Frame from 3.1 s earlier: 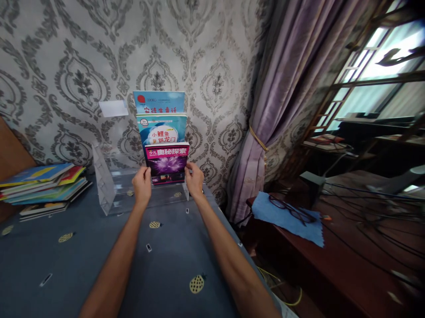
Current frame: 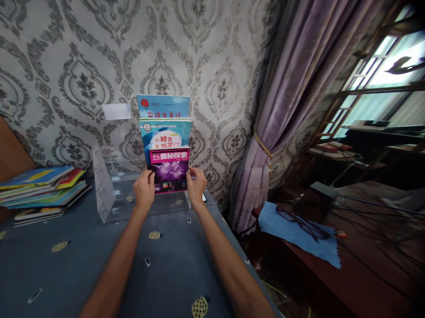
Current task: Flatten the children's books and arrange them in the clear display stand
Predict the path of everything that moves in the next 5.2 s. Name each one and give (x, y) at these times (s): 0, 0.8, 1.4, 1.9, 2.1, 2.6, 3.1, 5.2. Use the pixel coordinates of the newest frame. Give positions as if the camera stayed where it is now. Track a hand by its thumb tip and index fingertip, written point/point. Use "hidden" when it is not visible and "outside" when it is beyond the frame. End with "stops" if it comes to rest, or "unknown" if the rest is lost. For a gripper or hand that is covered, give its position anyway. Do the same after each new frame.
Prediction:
left hand: (152, 173)/(154, 173) (153, 174)/(155, 173) (152, 177)/(153, 171) (151, 179)/(149, 171) (154, 179)/(150, 173) (153, 182)/(151, 174) (106, 213)/(116, 205) (39, 199)/(30, 202)
right hand: (188, 172)/(186, 168) (188, 172)/(188, 167) (189, 172)/(186, 166) (190, 177)/(189, 169) (190, 180)/(188, 171) (187, 185)/(186, 174) (159, 225)/(150, 222) (156, 230)/(151, 229)

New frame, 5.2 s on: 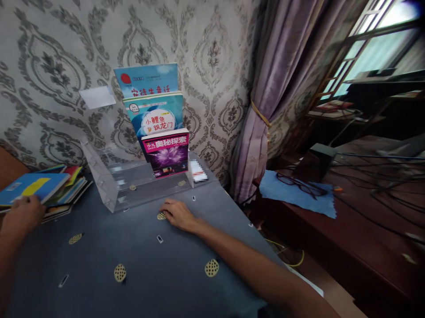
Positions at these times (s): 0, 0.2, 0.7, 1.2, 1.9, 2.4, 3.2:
blue book with yellow patch: (32, 188) (30, 193) (36, 214) (49, 226) (45, 247) (47, 249) (51, 252)
left hand: (42, 202)/(34, 206) (42, 212)/(37, 213) (45, 241)/(43, 232) (43, 260)/(48, 243) (39, 284)/(50, 261) unknown

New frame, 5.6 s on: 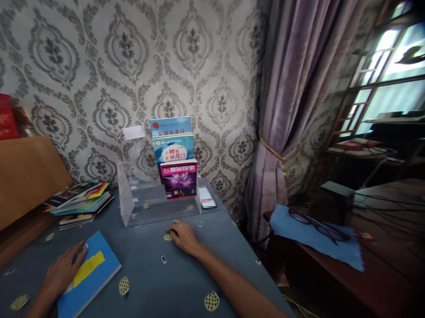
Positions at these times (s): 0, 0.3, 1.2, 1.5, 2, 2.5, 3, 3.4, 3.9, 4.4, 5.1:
blue book with yellow patch: (88, 272) (97, 274) (133, 274) (153, 267) (161, 261) (163, 259) (165, 256) stops
left hand: (82, 250)/(83, 244) (96, 249)/(98, 239) (133, 244)/(135, 233) (152, 235)/(154, 226) (155, 234)/(157, 226) (157, 234)/(158, 227) (162, 229)/(165, 222) (160, 229)/(166, 224) (161, 228)/(166, 224) (160, 228)/(165, 223) (168, 180)/(162, 166)
right hand: (172, 232)/(165, 233) (172, 232)/(166, 233) (171, 233)/(165, 232) (167, 232)/(165, 227) (168, 235)/(165, 226) (168, 236)/(165, 227) (171, 232)/(167, 225) (173, 232)/(169, 224) (172, 231)/(170, 224) (171, 231)/(169, 225) (192, 166)/(192, 161)

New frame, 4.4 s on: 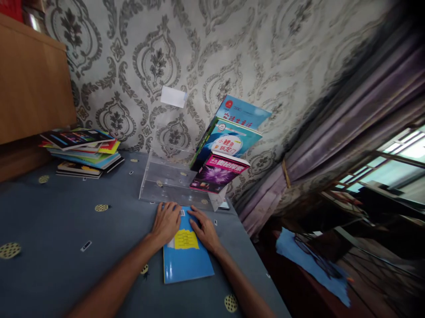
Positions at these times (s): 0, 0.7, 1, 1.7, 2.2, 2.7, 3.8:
blue book with yellow patch: (185, 245) (188, 246) (188, 246) (188, 246) (184, 246) (185, 247) (198, 252)
left hand: (178, 214)/(182, 210) (211, 170)/(206, 151) (212, 170)/(207, 152) (187, 197)/(189, 193) (167, 217)/(171, 210) (169, 218)/(172, 209) (182, 221)/(185, 215)
right hand: (190, 221)/(186, 212) (247, 167)/(242, 160) (247, 167)/(240, 161) (242, 196)/(239, 187) (173, 224)/(170, 211) (184, 224)/(186, 208) (200, 230)/(200, 214)

